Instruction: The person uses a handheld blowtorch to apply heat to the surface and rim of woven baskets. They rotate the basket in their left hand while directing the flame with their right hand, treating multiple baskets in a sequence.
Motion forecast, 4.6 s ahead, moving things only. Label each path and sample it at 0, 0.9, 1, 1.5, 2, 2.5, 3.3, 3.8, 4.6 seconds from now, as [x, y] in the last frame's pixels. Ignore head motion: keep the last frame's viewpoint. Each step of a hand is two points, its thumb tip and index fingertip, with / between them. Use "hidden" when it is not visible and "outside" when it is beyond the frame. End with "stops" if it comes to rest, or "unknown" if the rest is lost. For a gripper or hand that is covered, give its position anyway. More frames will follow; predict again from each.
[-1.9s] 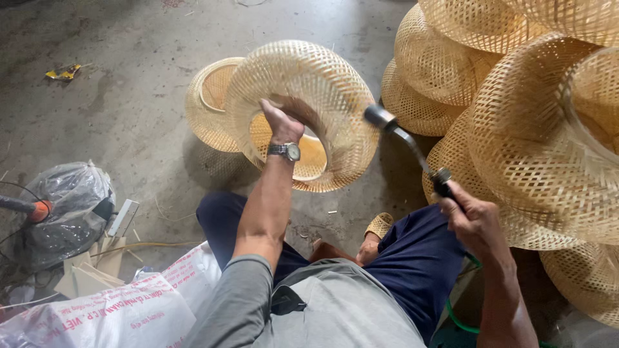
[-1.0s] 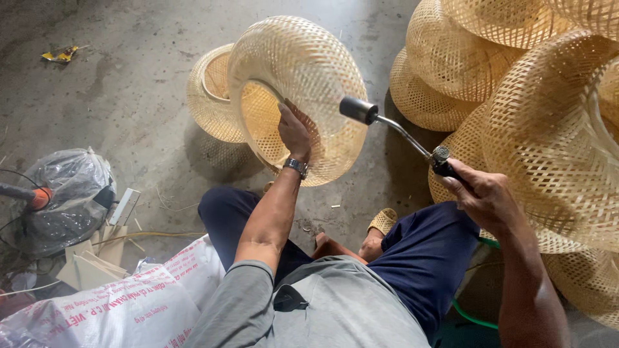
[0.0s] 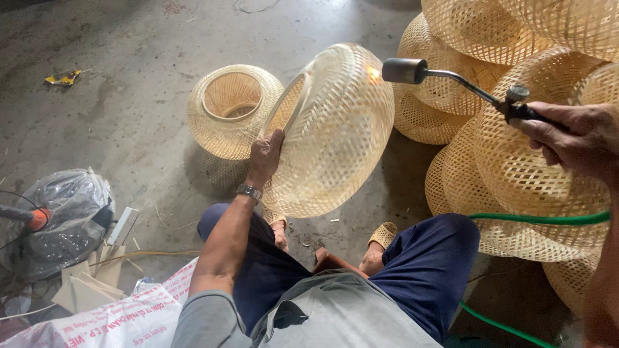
gas blowtorch with green hose: [479, 92] [569, 89] [573, 88] [563, 94] [488, 143] [436, 160] [399, 146] [393, 115] [463, 50]
round woven bamboo basket: [327, 131] [302, 129] [295, 121] [276, 87] [246, 54] [248, 82] [266, 114] [274, 114] [310, 127]
left hand: [278, 132]/[284, 145] [228, 130]/[237, 140] [226, 136]/[234, 146] [230, 154]/[240, 150] [226, 127]/[240, 115] [205, 128]/[220, 109] [235, 141]/[259, 147] [247, 143]/[264, 138] [250, 143]/[257, 163]
right hand: [527, 125]/[518, 114] [616, 129]/[600, 140] outside/[599, 139] [603, 137]/[596, 158] [542, 172]/[528, 160] [487, 189]/[476, 178] [444, 175]/[437, 151] [443, 145]/[438, 122] [522, 71]/[511, 66]

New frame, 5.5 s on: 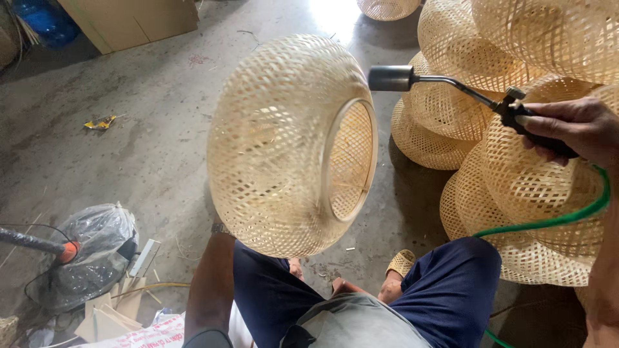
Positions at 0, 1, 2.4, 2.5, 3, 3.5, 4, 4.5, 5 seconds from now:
gas blowtorch with green hose: [474, 95] [440, 98] [413, 170] [420, 158] [394, 163] [384, 164] [377, 147] [402, 117] [417, 95]
round woven bamboo basket: [292, 145] [241, 124] [196, 82] [196, 82] [197, 89] [213, 100] [232, 103] [251, 118] [260, 127]
left hand: [229, 174]/[247, 164] [209, 179]/[224, 163] [190, 138]/[209, 117] [188, 137]/[206, 116] [179, 154]/[197, 133] [182, 148]/[197, 131] [187, 153]/[205, 141] [196, 159]/[210, 150] [200, 167]/[225, 156]
right hand: [531, 121]/[516, 117] [474, 136]/[470, 123] [460, 207]/[452, 189] [461, 201]/[454, 181] [433, 204]/[427, 184] [433, 201]/[425, 178] [425, 183]/[414, 156] [449, 147]/[439, 133] [455, 124]/[446, 119]

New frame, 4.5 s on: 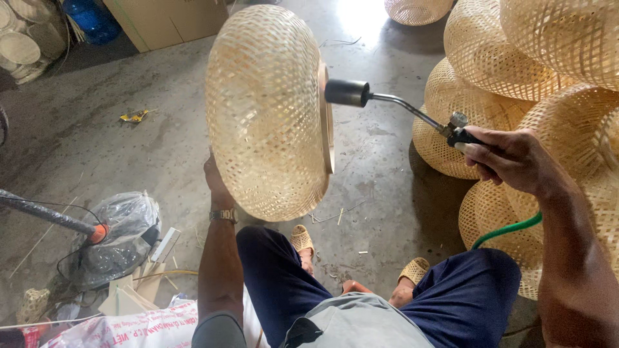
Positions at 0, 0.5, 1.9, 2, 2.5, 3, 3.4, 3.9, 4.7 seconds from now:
gas blowtorch with green hose: [424, 117] [440, 95] [502, 81] [504, 86] [473, 157] [451, 110] [412, 60] [437, 175] [459, 76]
round woven bamboo basket: [270, 113] [278, 122] [255, 126] [249, 120] [216, 97] [236, 108] [269, 111] [258, 96] [295, 113]
left hand: [214, 150]/[229, 143] [219, 159]/[243, 149] [218, 167]/[238, 155] [219, 171]/[239, 159] [214, 160]/[233, 147] [211, 150]/[231, 138] [227, 152]/[246, 142] [215, 137]/[234, 126] [223, 140]/[241, 134]
right hand: [472, 150]/[462, 135] [480, 126]/[470, 121] [554, 110]/[542, 115] [557, 118]/[542, 119] [530, 188]/[516, 173] [497, 136]/[485, 130] [463, 86]/[461, 96] [495, 199]/[479, 184] [496, 97]/[487, 95]

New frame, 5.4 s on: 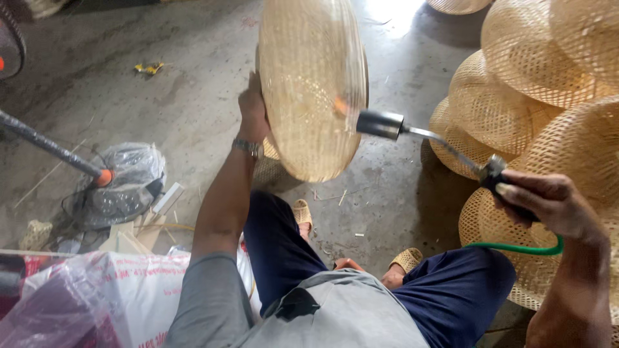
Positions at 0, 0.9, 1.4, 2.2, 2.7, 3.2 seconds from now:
gas blowtorch with green hose: [458, 155] [429, 143] [424, 143] [411, 154] [411, 148] [401, 129]
round woven bamboo basket: [312, 82] [242, 79] [261, 75] [270, 70] [277, 74] [277, 74]
left hand: [253, 72]/[272, 83] [225, 57]/[228, 74] [244, 53]/[242, 62] [286, 72]/[279, 79] [271, 142]/[264, 131] [272, 232]/[270, 236]
right hand: [508, 191]/[493, 174] [449, 169]/[445, 168] [442, 167]/[440, 163] [428, 176]/[425, 174] [425, 171]/[421, 173] [403, 159]/[402, 166]

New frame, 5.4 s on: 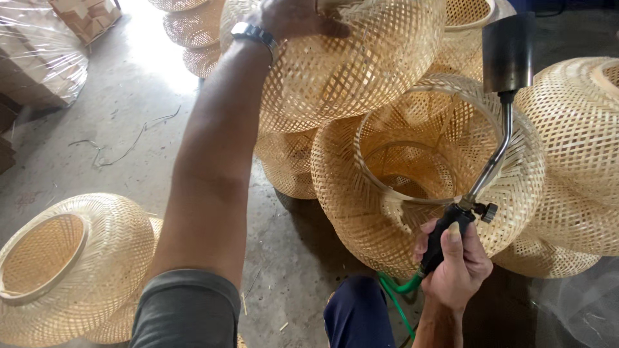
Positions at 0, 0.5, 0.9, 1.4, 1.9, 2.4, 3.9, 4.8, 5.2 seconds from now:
gas blowtorch with green hose: [488, 169] [486, 171] [502, 172] [383, 188] [340, 213] [305, 214] [278, 253] [273, 264] [277, 252]
round woven bamboo basket: [334, 53] [294, 129] [266, 182] [235, 242] [273, 262] [267, 263] [272, 262] stops
right hand: [453, 228]/[447, 215] [456, 232]/[448, 223] [465, 230]/[460, 228] [397, 242]/[394, 243] [363, 251]/[365, 248] [330, 241]/[327, 224] [288, 262]/[291, 266] [279, 270]/[284, 275] [280, 264]/[283, 268]

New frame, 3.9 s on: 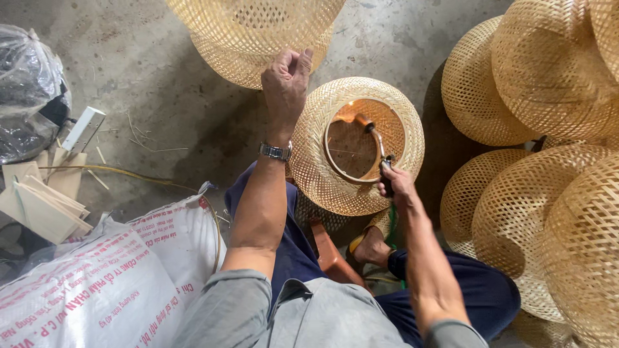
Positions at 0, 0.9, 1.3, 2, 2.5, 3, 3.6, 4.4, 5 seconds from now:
gas blowtorch with green hose: [381, 150] [356, 147] [369, 141] [351, 153] [348, 155] [365, 163] [359, 167] [399, 168] [385, 164]
left hand: [309, 50]/[302, 69] [311, 55]/[307, 71] [313, 56]/[308, 72] [309, 56]/[307, 72] [307, 58]/[304, 74] [294, 56]/[293, 72] [300, 68]/[289, 90] [320, 82]/[312, 91] [348, 144]/[341, 133]
right hand: [383, 167]/[381, 170] [358, 158]/[358, 166] [363, 154]/[361, 159] [369, 164]/[364, 164] [365, 165]/[364, 173] [389, 174]/[384, 177] [376, 177]/[376, 184] [419, 172]/[425, 179] [404, 169]/[409, 175]

